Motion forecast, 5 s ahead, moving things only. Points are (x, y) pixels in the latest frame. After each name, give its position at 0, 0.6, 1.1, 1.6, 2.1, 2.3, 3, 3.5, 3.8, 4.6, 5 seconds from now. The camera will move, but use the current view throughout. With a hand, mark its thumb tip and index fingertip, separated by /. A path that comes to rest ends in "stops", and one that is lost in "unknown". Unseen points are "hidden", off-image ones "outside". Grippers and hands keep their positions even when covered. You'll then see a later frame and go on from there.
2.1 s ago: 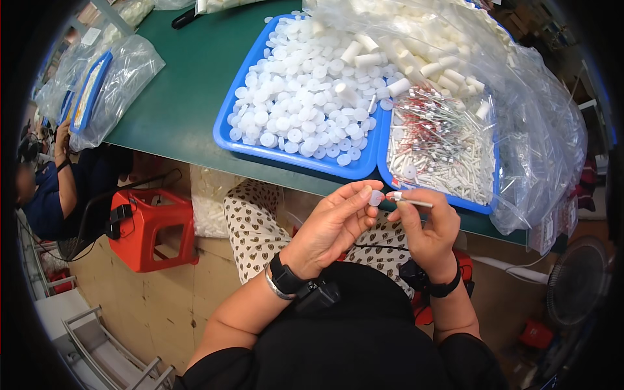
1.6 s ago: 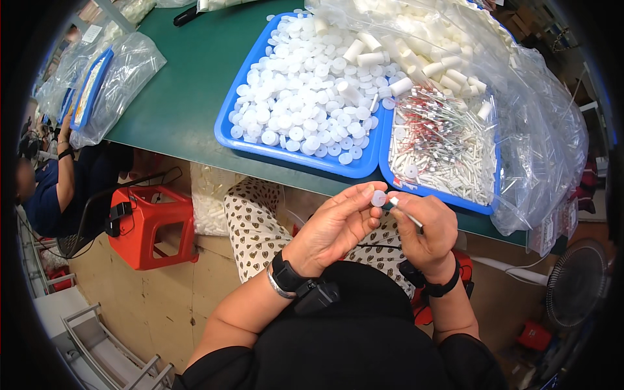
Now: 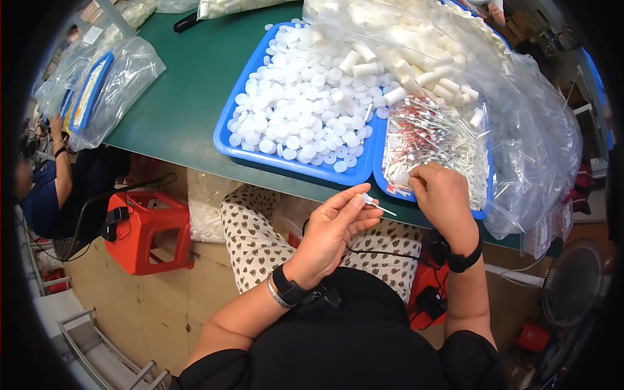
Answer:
translucent white round cap: (365, 198) (360, 192) (355, 181) (350, 180) (354, 173) (356, 175) (338, 180) (326, 174) (351, 200) (358, 224) (359, 226)
thin white pin with wires: (379, 208) (377, 201) (373, 189) (367, 186) (373, 179) (374, 180) (354, 193) (344, 190) (362, 221) (362, 244) (371, 247)
white foam cylinder: (342, 100) (342, 100) (342, 100) (342, 100) (342, 100) (342, 100) (345, 102) (357, 158) (370, 207) (371, 237) (373, 240)
left hand: (355, 197)/(366, 187) (353, 191)/(364, 182) (348, 179)/(360, 172) (341, 177)/(354, 169) (347, 174)/(357, 163) (350, 176)/(360, 164) (326, 178)/(342, 168) (317, 175)/(333, 157) (345, 203)/(358, 192) (355, 223)/(366, 219) (360, 226)/(369, 221)
right hand: (413, 180)/(416, 179) (415, 176)/(417, 176) (411, 177)/(410, 170) (397, 170)/(397, 165) (399, 186)/(403, 180) (397, 188)/(400, 182) (351, 115)/(355, 102) (365, 168)/(364, 150) (379, 207)/(364, 202) (376, 232)/(364, 226) (377, 238)/(372, 232)

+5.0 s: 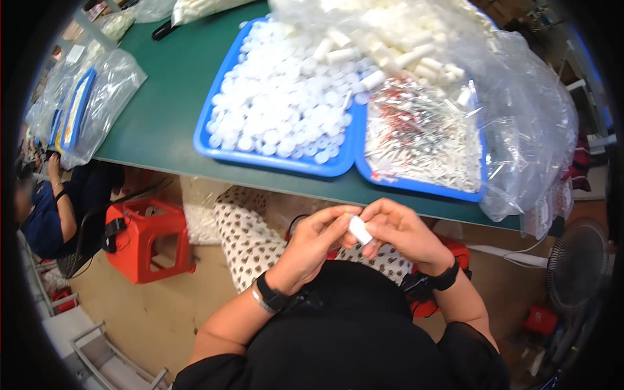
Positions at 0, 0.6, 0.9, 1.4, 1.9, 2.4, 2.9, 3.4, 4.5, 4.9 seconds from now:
translucent white round cap: (346, 218) (348, 220) (340, 213) (337, 211) (333, 209) (342, 223) (342, 222) (344, 219) (329, 222) (327, 226)
thin white pin with wires: (360, 239) (374, 243) (377, 230) (381, 206) (369, 206) hidden hidden hidden hidden hidden
white foam cylinder: (361, 231) (366, 233) (359, 223) (366, 204) (351, 208) (353, 224) (350, 221) (354, 220) (337, 231) (327, 232)
clear plastic tube: hidden hidden hidden (431, 189) (380, 210) (364, 225) (357, 222) (360, 221) (343, 233) (330, 234)
left hand: (346, 218)/(357, 212) (362, 217)/(363, 220) (354, 209)/(365, 218) (353, 190)/(367, 195) (353, 206)/(357, 198) (366, 231)/(372, 197) (341, 208)/(365, 191) (336, 204)/(364, 195) (309, 205)/(345, 199) (315, 216)/(342, 211)
right hand: (366, 228)/(360, 222) (493, 155)/(489, 144) (495, 150)/(494, 138) (443, 196)/(439, 174) (373, 225)/(374, 207) (358, 232)/(353, 216) (350, 229)/(352, 212) (351, 228)/(355, 208) (347, 217)/(330, 235) (330, 228)/(328, 241)

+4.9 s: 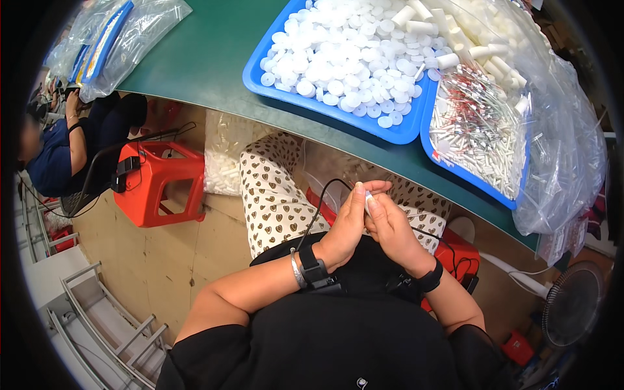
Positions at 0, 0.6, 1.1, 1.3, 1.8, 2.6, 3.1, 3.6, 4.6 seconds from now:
white foam cylinder: (369, 203) (362, 215) hidden hidden hidden hidden hidden hidden hidden
clear plastic tube: (370, 206) (364, 218) hidden hidden hidden hidden hidden hidden hidden
left hand: (358, 183)/(384, 185) (357, 190)/(375, 195) (331, 198)/(346, 200) (337, 195)/(353, 198) (341, 197)/(356, 198) (409, 184)/(424, 186) (414, 138)/(421, 124) (385, 100)/(394, 82) (406, 126)/(416, 135)
right hand: (373, 199)/(366, 212) (365, 205)/(359, 215) (382, 312)/(369, 306) outside (455, 384)/(449, 386) outside outside (467, 138)/(468, 129) (470, 129)/(471, 124)

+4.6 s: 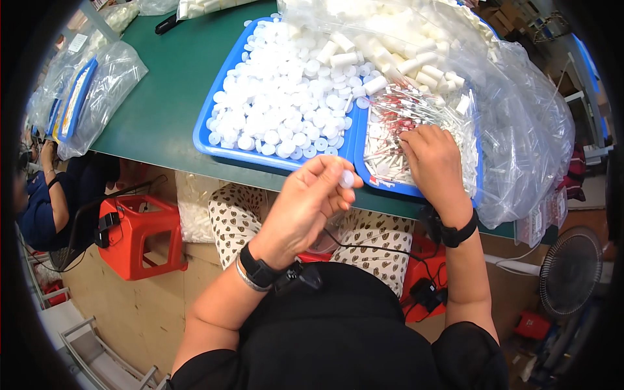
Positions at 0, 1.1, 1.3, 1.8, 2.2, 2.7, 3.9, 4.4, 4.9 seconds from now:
translucent white round cap: (346, 178) (349, 194) (349, 195) (348, 195) (357, 199) (362, 204) (334, 151) (339, 156) (368, 177)
thin white pin with wires: hidden (381, 202) (378, 198) (376, 206) (370, 206) (367, 205) (352, 156) (358, 161) (376, 182)
left hand: (336, 161)/(349, 167) (332, 184)/(357, 183) (332, 185)/(358, 182) (331, 185)/(355, 183) (347, 196)/(361, 188) (353, 202)/(372, 198) (324, 149)/(338, 140) (330, 154)/(344, 145) (364, 179)/(374, 163)
right hand: (409, 145)/(409, 140) (381, 209)/(384, 203) (380, 207)/(383, 201) (382, 208)/(382, 200) (381, 209)/(379, 199) (367, 210)/(368, 209) (389, 166)/(391, 162) (390, 172)/(394, 167) (383, 183)/(376, 198)

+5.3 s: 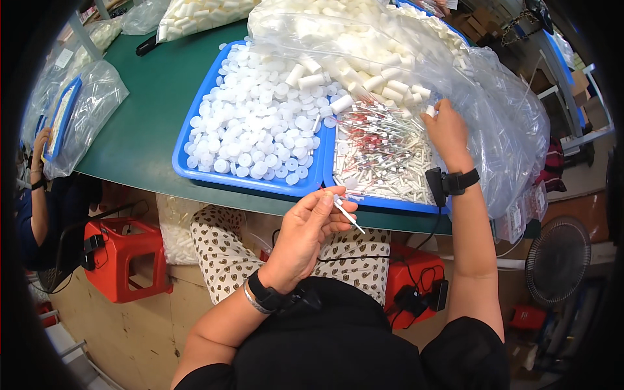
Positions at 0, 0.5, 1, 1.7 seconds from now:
translucent white round cap: (336, 200) (343, 202) (337, 220) (338, 222)
thin white pin with wires: (350, 217) (356, 223) (344, 242) (360, 252)
white foam cylinder: (430, 112) (360, 210) (350, 227) (348, 236)
left hand: (327, 195)/(343, 188) (337, 203)/(352, 195) (332, 215)/(345, 211) (340, 230)/(344, 211)
right hand: (428, 113)/(439, 108) (363, 214)/(354, 196) (350, 225)/(341, 218) (355, 231)/(355, 226)

